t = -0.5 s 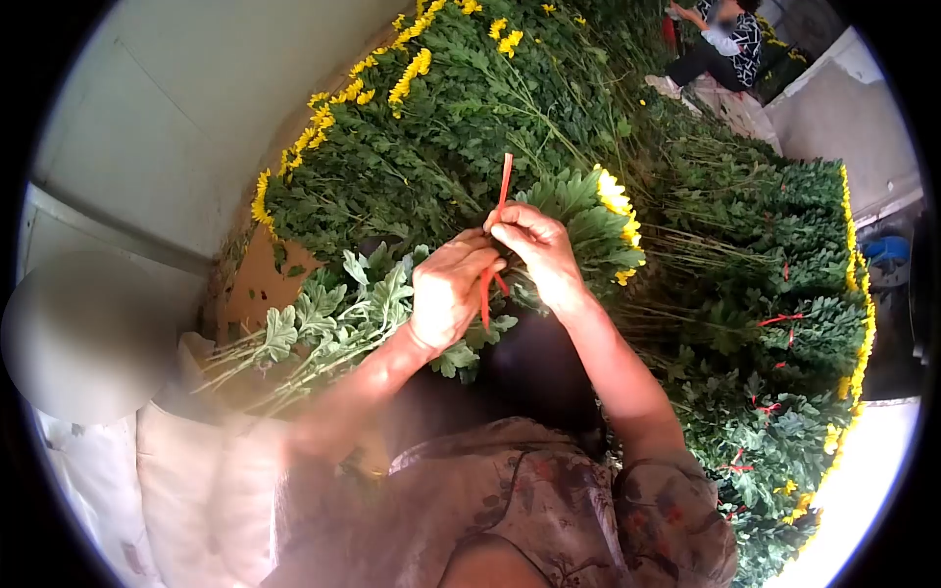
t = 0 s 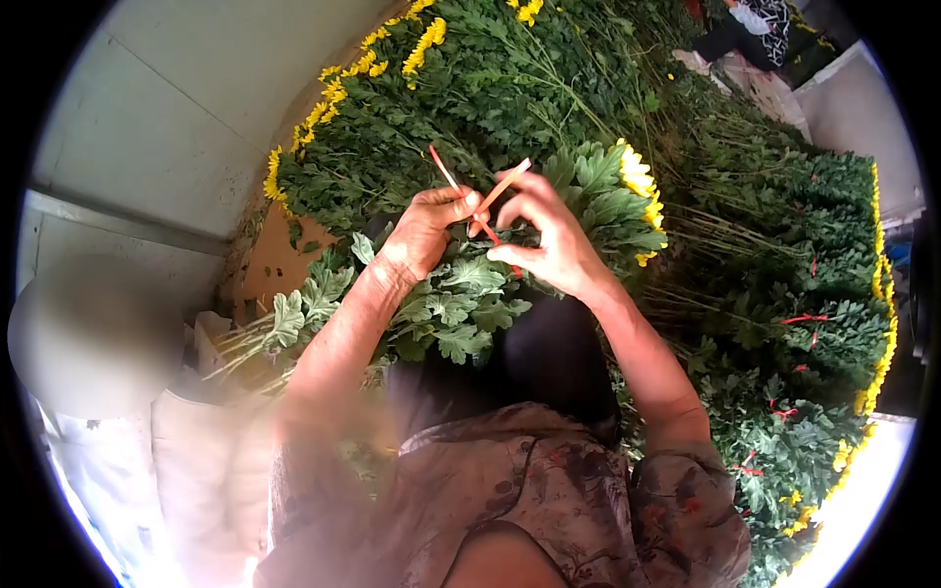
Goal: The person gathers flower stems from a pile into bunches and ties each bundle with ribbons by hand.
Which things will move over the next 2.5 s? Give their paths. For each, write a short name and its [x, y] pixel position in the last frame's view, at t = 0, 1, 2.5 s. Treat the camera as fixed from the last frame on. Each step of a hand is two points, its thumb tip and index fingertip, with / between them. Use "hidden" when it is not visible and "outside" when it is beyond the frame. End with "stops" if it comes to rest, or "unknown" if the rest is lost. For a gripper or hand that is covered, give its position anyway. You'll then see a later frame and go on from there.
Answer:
red ribbon: [481, 218] [494, 248] [498, 240]
left hand: [477, 194]/[485, 208] [456, 237]/[439, 231] [498, 251]/[500, 239]
right hand: [498, 240]/[510, 224] [539, 266]/[549, 267] [524, 248]/[527, 245]

